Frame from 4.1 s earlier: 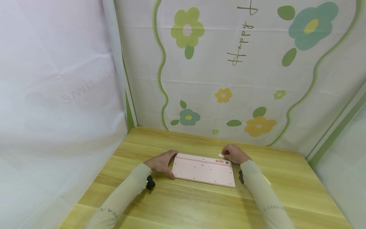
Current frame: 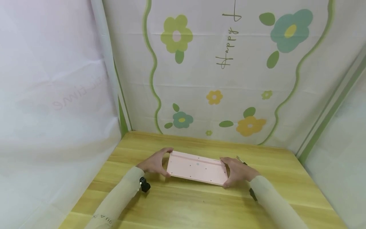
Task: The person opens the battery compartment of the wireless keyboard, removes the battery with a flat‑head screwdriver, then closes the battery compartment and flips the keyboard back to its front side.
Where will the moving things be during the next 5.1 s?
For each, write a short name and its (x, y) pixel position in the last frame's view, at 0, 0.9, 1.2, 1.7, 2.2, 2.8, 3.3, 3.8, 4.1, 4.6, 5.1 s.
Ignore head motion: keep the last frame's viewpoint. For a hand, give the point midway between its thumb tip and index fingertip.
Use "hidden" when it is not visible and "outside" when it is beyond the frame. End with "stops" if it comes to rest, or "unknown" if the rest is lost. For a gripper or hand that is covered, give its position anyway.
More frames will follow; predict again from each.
pink wireless keyboard: (197, 168) (204, 159) (206, 159) (205, 158) (205, 158) (204, 149) (204, 145) (203, 146) (203, 145) (197, 151) (195, 164)
left hand: (171, 164) (185, 142) (189, 138) (189, 135) (188, 134) (186, 142) (191, 167) (198, 169) (196, 168) (169, 160) (168, 163)
right hand: (222, 173) (197, 142) (188, 138) (186, 136) (185, 135) (198, 126) (208, 120) (208, 119) (211, 118) (224, 145) (224, 167)

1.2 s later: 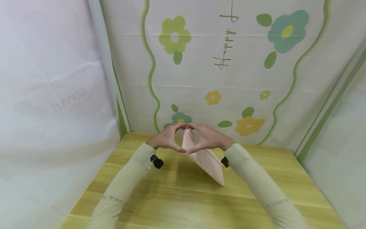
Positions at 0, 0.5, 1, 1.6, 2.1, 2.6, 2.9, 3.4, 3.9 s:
pink wireless keyboard: (205, 159) (204, 159) (204, 158) (203, 149) (203, 145) (202, 146) (202, 145) (196, 152) (194, 165)
left hand: (188, 138) (188, 136) (187, 135) (184, 143) (190, 168) (197, 169) (195, 168) (168, 160) (167, 164)
right hand: (187, 138) (185, 137) (184, 136) (197, 126) (207, 121) (206, 119) (209, 119) (223, 145) (223, 167)

